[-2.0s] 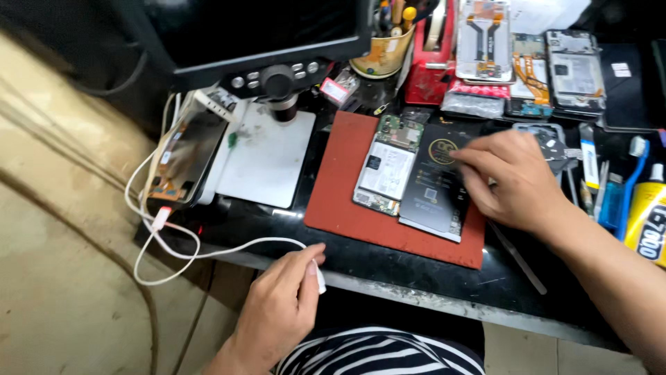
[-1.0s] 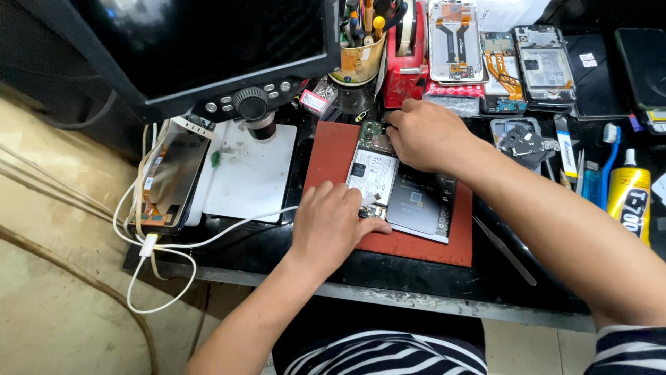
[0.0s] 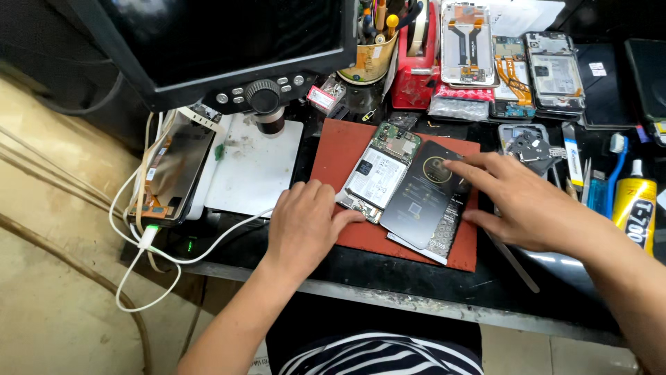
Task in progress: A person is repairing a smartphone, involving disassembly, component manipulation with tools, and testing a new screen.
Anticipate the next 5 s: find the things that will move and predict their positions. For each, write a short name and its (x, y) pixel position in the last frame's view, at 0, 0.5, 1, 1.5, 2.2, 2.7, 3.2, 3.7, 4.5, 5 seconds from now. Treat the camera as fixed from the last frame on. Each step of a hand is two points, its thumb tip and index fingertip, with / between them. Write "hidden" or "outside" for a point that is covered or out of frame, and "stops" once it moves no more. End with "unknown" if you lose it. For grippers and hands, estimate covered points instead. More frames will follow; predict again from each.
white charging cable: (216, 242) (217, 254) (217, 261) (219, 263) (223, 259) (233, 251) (238, 249) (255, 242) (254, 228) (255, 226)
left hand: (363, 219)/(327, 213) (336, 214)/(324, 212) (340, 225)/(335, 218) (343, 226)/(334, 235) (347, 223)/(338, 233) (346, 223)/(340, 236) (346, 219)/(341, 232) (349, 218)/(346, 227) (320, 227)/(315, 228) (320, 226)/(318, 227)
right hand: (476, 216)/(446, 166) (444, 217)/(441, 164) (410, 152)/(405, 130) (413, 148)/(407, 129) (414, 142)/(405, 126) (415, 140)/(405, 125) (417, 139)/(403, 125) (425, 131)/(408, 120) (466, 114)/(440, 102) (467, 115)/(440, 103)

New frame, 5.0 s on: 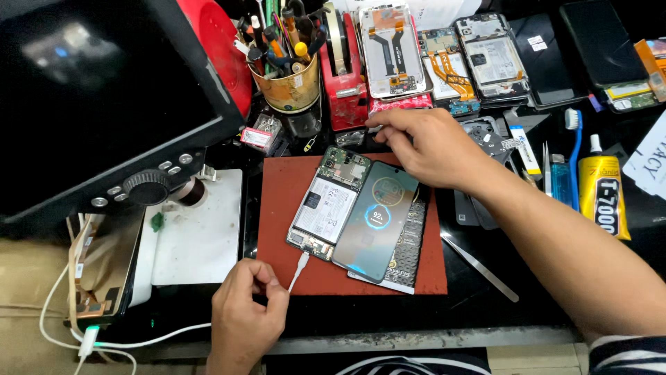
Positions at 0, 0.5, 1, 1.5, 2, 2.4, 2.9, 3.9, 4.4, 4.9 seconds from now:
white charging cable: (164, 336) (164, 346) (161, 350) (154, 373) outside outside stops
opened phone chassis with white battery: (329, 204) (329, 204) (329, 204) (329, 204) (327, 206) (331, 205) (333, 214) (347, 218) (342, 222) (341, 221)
replacement phone screen with gold logo: (376, 221) (376, 221) (376, 221) (376, 221) (376, 221) (378, 225) (385, 220) (364, 195) (339, 182) (339, 182)
flat silvery backing panel with white edge: (408, 245) (408, 245) (408, 245) (408, 245) (404, 240) (408, 242) (417, 225) (419, 246) stops
left hand: (271, 283)/(268, 285) (304, 271)/(288, 254) (307, 261)/(299, 256) (300, 267)/(292, 265) (277, 249)/(280, 210) (297, 246)/(289, 206) (307, 259)/(305, 226) (279, 254)/(288, 224) (279, 258)/(290, 222) (283, 262)/(299, 228)
right hand: (396, 133)/(368, 125) (386, 136)/(365, 128) (383, 139)/(363, 132) (379, 146)/(361, 136) (412, 274)/(409, 243) (414, 291)/(411, 233) (422, 229)/(421, 180) (358, 204)/(352, 196) (335, 217)/(330, 202) (327, 221)/(322, 206)

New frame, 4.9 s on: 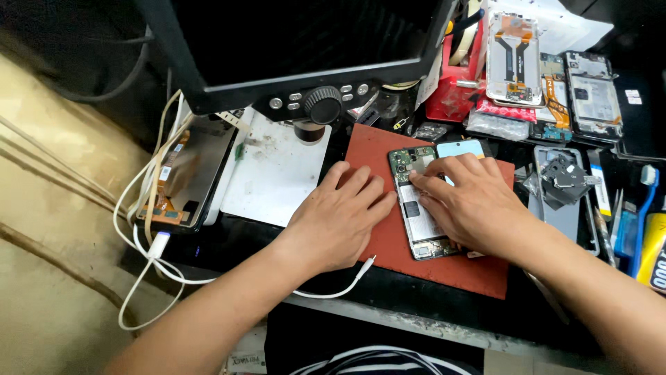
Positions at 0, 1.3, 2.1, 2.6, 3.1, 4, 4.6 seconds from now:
replacement phone screen with gold logo: (461, 156) (488, 226) (491, 226) (488, 226) (488, 224) (486, 190) (482, 193)
left hand: (367, 224)/(392, 197) (366, 224)/(398, 200) (370, 223)/(402, 200) (373, 219)/(404, 198) (375, 220)/(404, 199) (381, 220)/(393, 199) (381, 219)/(391, 198)
right hand: (422, 197)/(416, 183) (427, 200)/(417, 178) (430, 198)/(419, 178) (430, 199)/(417, 179) (430, 202)/(416, 179) (522, 181)/(506, 173) (544, 179)/(530, 166)

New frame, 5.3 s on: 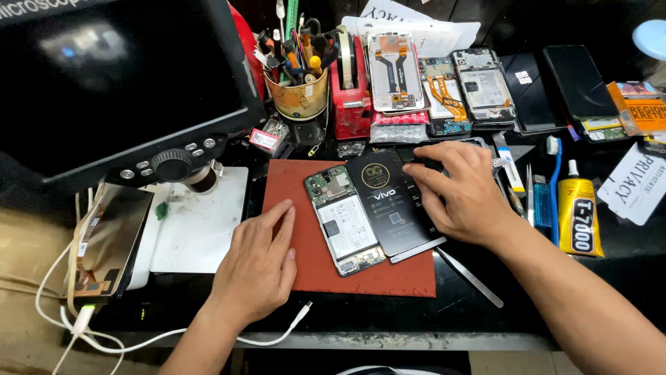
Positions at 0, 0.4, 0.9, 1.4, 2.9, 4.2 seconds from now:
slim metal tweezers: (530, 192) (530, 192) (530, 192) hidden hidden (399, 269)
left hand: (291, 253)/(294, 209) (287, 255)/(283, 255) (279, 261)/(281, 263) (276, 260)/(279, 259) (287, 260)/(281, 261) (277, 262)/(280, 264)
right hand: (425, 183)/(406, 171) (423, 185)/(405, 171) (420, 187)/(403, 174) (517, 192)/(503, 178) (593, 133)/(581, 138) (415, 290)/(405, 271)

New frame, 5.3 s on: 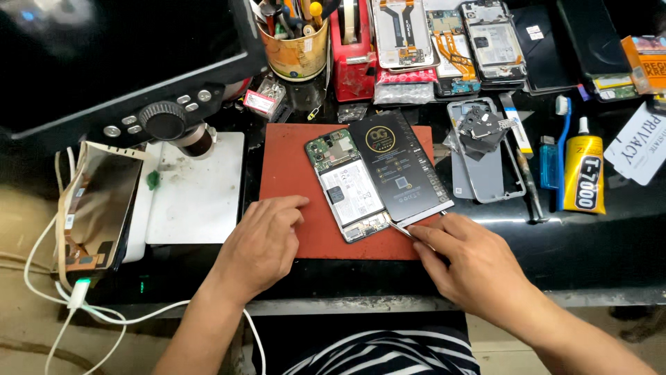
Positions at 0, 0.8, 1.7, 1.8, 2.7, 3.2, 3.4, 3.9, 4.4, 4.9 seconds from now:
opened phone chassis with white battery: (348, 185) (348, 185) (348, 185) (348, 185) (348, 185) (348, 185) (348, 185) (351, 185) (349, 180) (345, 165)
replacement phone screen with gold logo: (398, 167) (398, 167) (398, 167) (398, 167) (398, 167) (399, 167) (397, 165) (402, 163) (406, 160) (396, 129)
slim metal tweezers: (405, 231) (404, 237) (403, 234) (402, 235) (495, 213) hidden hidden hidden hidden hidden
left hand: (287, 228)/(295, 220) (292, 228)/(301, 219) (292, 229)/(301, 221) (293, 228)/(302, 220) (290, 221)/(307, 190) (293, 187)/(307, 152) (291, 182)/(300, 144) (350, 193)/(308, 137) (351, 194)/(311, 139) (338, 153)/(347, 134)
right hand: (420, 245)/(411, 228) (411, 254)/(413, 246) (406, 250)/(424, 259) (404, 254)/(424, 261) (504, 230)/(513, 221) (423, 216)/(434, 188) (391, 230)/(406, 165) (405, 220)/(416, 163) (411, 215)/(423, 160) (422, 175)/(422, 157)

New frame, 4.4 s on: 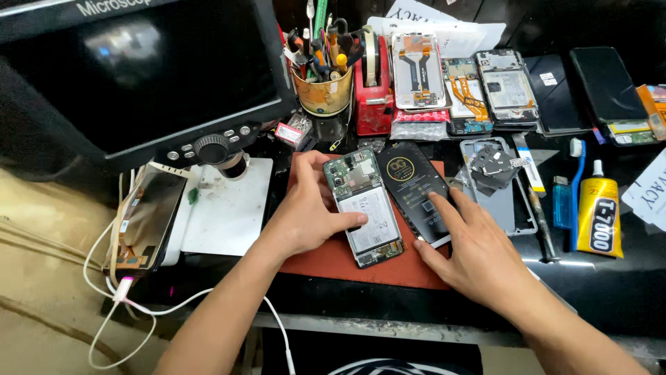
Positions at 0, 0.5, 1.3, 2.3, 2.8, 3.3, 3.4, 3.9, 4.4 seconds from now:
opened phone chassis with white battery: (363, 207) (359, 194) (372, 209) (391, 222) (383, 219) (367, 221) (367, 221) (363, 219) (358, 220)
replacement phone screen with gold logo: (418, 193) (409, 164) stops
left hand: (363, 221)/(331, 169) (353, 183)/(362, 167) (377, 227)/(372, 174) (390, 247)/(389, 189) (386, 236)/(388, 183) (362, 240)/(374, 184) (360, 240)/(375, 181) (356, 242)/(373, 180) (353, 240)/(371, 180)
right hand: (420, 245)/(433, 193) (427, 207)/(427, 191) (400, 196)/(409, 196) (415, 209)/(458, 217) (408, 204)/(440, 223) (391, 216)/(386, 220) (390, 221)/(387, 223) (381, 224)/(387, 229) (378, 211)/(384, 222)

